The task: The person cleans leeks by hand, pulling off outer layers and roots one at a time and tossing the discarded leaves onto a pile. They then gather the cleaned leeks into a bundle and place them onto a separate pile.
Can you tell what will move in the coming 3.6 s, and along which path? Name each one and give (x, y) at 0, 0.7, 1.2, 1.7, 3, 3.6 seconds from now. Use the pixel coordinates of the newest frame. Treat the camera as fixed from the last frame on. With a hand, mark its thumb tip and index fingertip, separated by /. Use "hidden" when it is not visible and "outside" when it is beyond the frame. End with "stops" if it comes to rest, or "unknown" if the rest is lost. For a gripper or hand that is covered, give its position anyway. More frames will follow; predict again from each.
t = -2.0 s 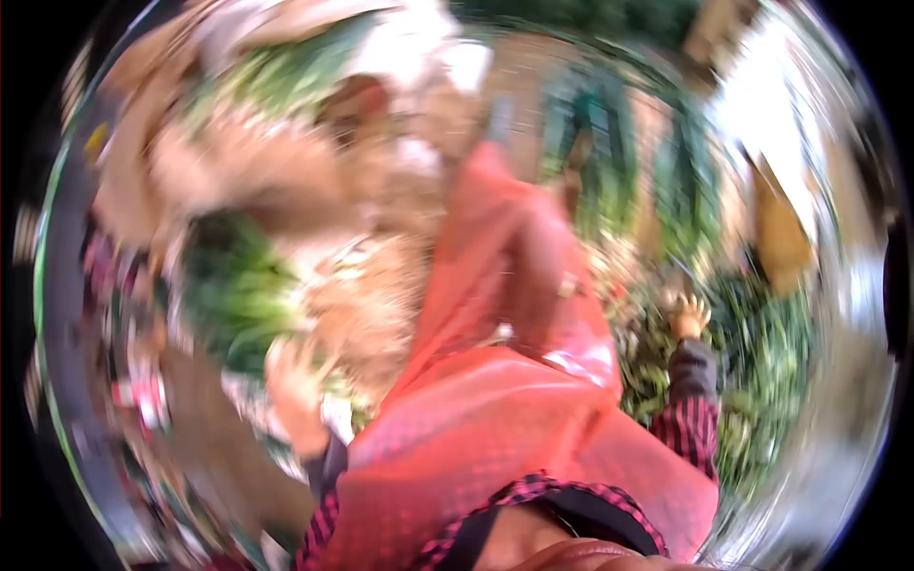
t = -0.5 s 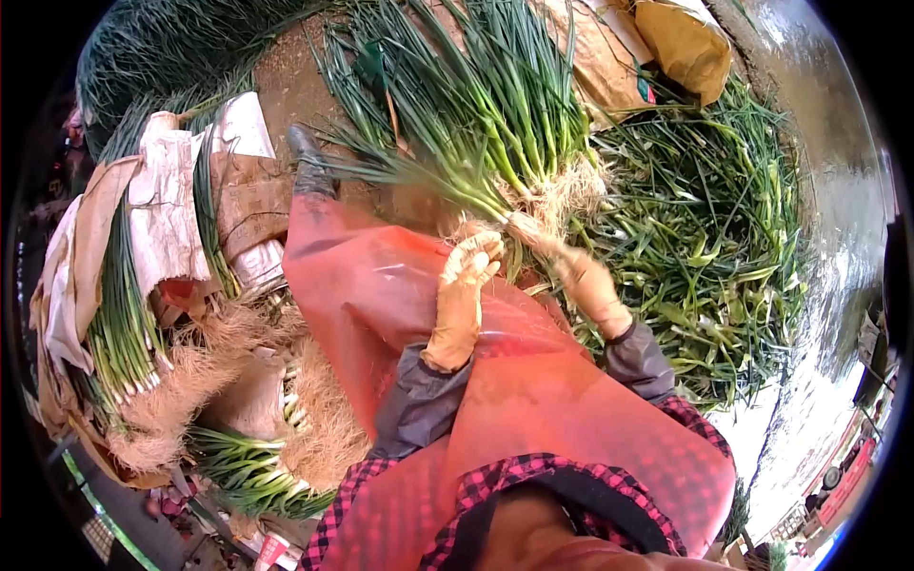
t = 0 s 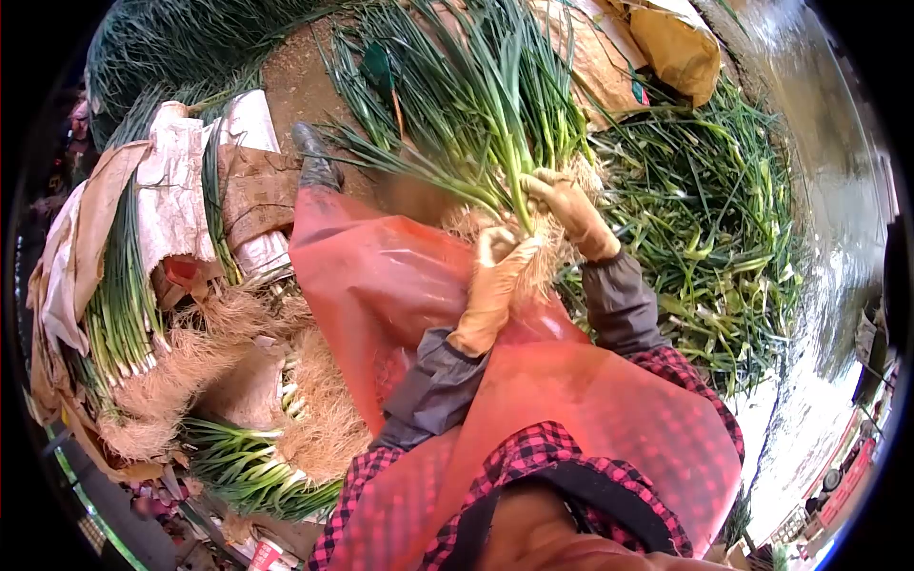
bunch of leeks: (511, 178) (493, 202) (506, 213) (478, 194) (493, 216) (349, 222)
left hand: (525, 247)/(512, 240) (500, 272)/(512, 270) (512, 273)/(514, 269) (502, 273)/(521, 267) (515, 275)/(523, 264) (386, 254)/(398, 245)
right hand: (525, 182)/(518, 182) (505, 241)/(500, 242) (580, 236)/(582, 220) (501, 214)/(498, 198) (555, 250)/(558, 234) (521, 200)/(526, 189)

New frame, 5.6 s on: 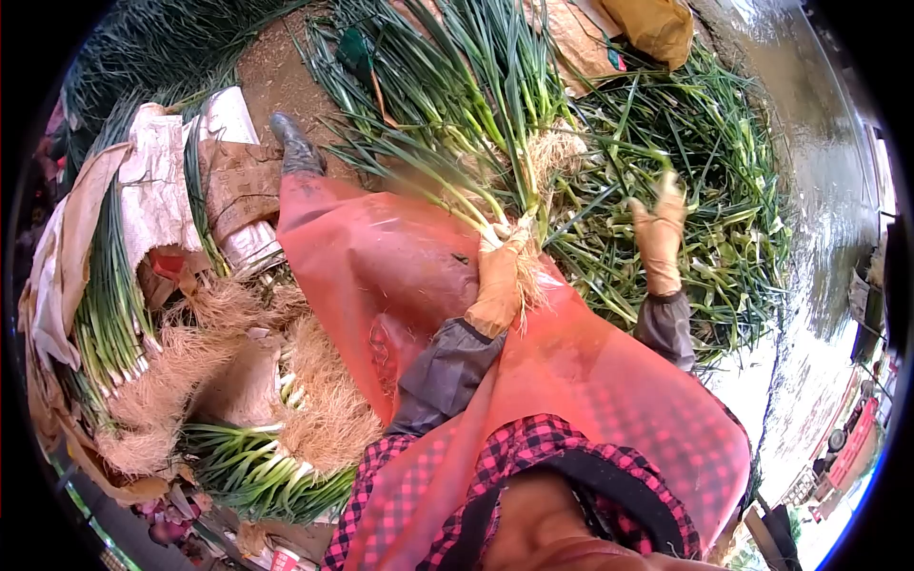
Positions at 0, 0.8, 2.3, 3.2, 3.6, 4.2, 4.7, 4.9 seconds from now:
bunch of leeks: (478, 193) (468, 188) (510, 196) (545, 165) (506, 177) (486, 188) (489, 189) (480, 185)
left hand: (523, 230)/(523, 227) (515, 234)/(519, 226) (562, 244)/(560, 236) (552, 251)/(551, 244) (539, 236)/(549, 240) (529, 233)/(539, 229) (535, 235)/(540, 232) (527, 238)/(533, 231)
right hand: (635, 195)/(655, 175) (501, 193)/(488, 184) (571, 258)/(567, 252) (538, 197)/(530, 193) (705, 243)/(728, 229) (600, 209)/(591, 207) (538, 213)/(535, 216) (542, 229)/(541, 228)

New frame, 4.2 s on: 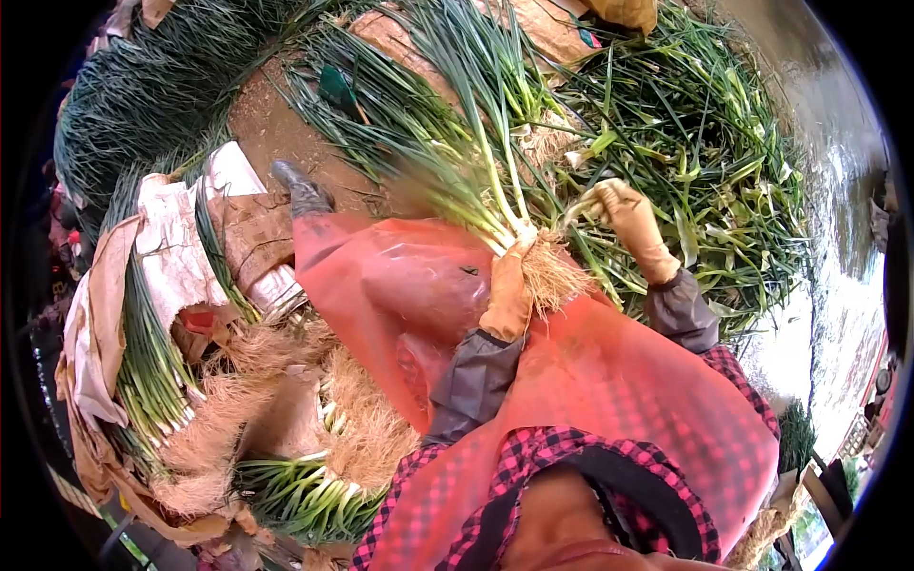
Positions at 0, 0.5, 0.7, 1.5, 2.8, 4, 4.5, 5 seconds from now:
bunch of leeks: (478, 200) (482, 199) (474, 197) (473, 197) (468, 193) (422, 160) (437, 182) (474, 189)
left hand: (528, 235)/(538, 229) (535, 236)/(541, 232) (529, 239)/(535, 231) (515, 224)/(531, 224) (535, 243)/(545, 235) (472, 201)/(481, 193) (505, 213)/(503, 201) (534, 229)/(538, 229)
right hand: (596, 196)/(587, 195) (533, 214)/(532, 217) (540, 228)/(539, 228) (550, 197)/(537, 191) (524, 223)/(519, 217) (550, 233)/(544, 222) (533, 116)/(538, 120) (569, 182)/(600, 158)

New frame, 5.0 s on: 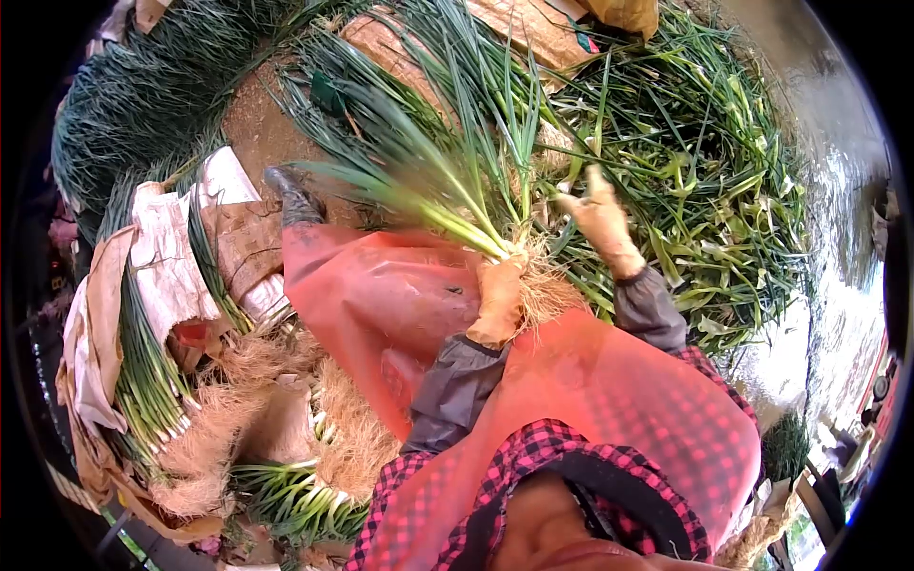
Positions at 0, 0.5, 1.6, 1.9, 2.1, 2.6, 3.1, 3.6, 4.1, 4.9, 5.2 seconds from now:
bunch of leeks: (460, 207) (469, 190) (449, 211) (452, 210) (453, 212) (427, 223) (454, 203) (466, 210) (463, 208) (346, 218) (425, 209)
left hand: (520, 248)/(525, 248) (525, 249)/(524, 255) (520, 260)/(529, 254) (520, 255)/(521, 251) (515, 250)/(515, 246) (464, 269)/(475, 250) (520, 249)/(528, 241) (518, 255)/(521, 248) (514, 252)/(528, 246) (423, 273)/(434, 245) (481, 256)/(488, 231)
right hand: (559, 199)/(592, 172) (554, 208)/(546, 218) (511, 213)/(493, 209) (542, 199)/(539, 200) (524, 243)/(533, 241) (534, 168)/(538, 153) (517, 200)/(517, 201) (625, 167)/(635, 153) (528, 229)/(519, 222) (515, 89)/(520, 83) (508, 143)/(510, 146)

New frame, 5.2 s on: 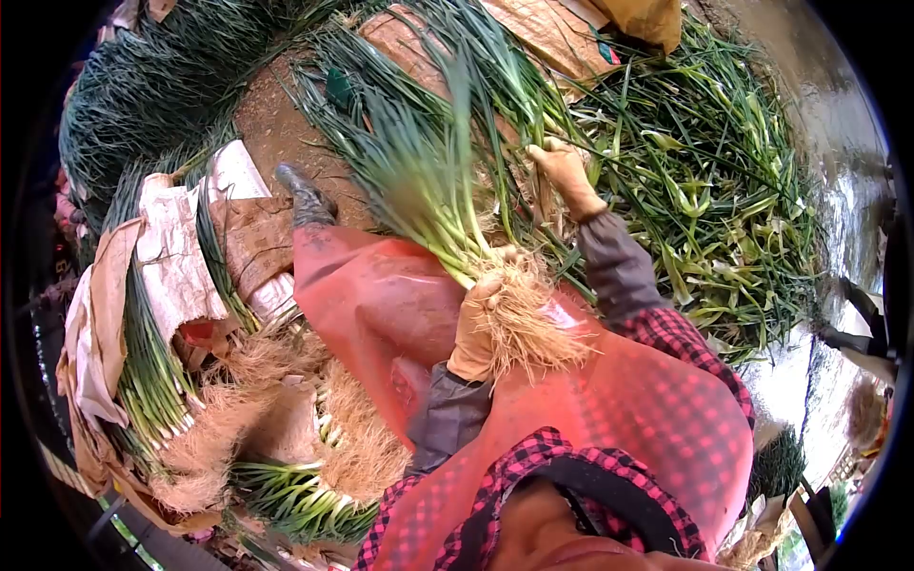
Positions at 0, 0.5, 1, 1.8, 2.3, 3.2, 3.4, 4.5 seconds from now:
bunch of leeks: (446, 221) (478, 219) (480, 236) (470, 259) (466, 270) (462, 280) (464, 277) (280, 268)
left hand: (501, 272)/(508, 247) (538, 275)/(540, 270) (514, 294)/(533, 278) (511, 333)/(545, 308) (489, 346)/(525, 318) (493, 360)/(516, 333) (489, 339)/(512, 316) (275, 358)/(295, 344)
right hand: (528, 153)/(530, 156) (535, 230)/(543, 239) (569, 247)/(564, 226) (496, 186)/(488, 133) (597, 124)/(596, 98) (521, 141)/(506, 114) (521, 226)/(512, 221) (557, 47)/(525, 55)

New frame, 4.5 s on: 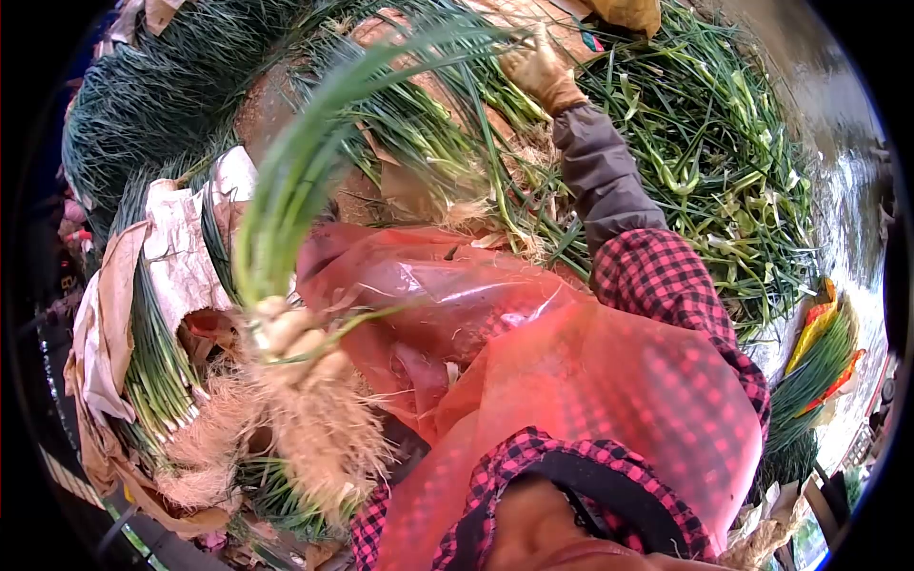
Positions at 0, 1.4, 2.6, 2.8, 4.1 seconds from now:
bunch of leeks: (274, 236) (475, 223) (513, 400) (448, 385) (447, 360)
left hand: (269, 323)/(285, 303) (532, 264)/(548, 262) (505, 460)/(532, 439) (436, 499)/(460, 444) (441, 501)/(438, 482)
right hand: (534, 36)/(504, 46) (548, 284)/(541, 282) (601, 128)/(587, 109) (681, 117)/(657, 113) (575, 154)/(574, 148)

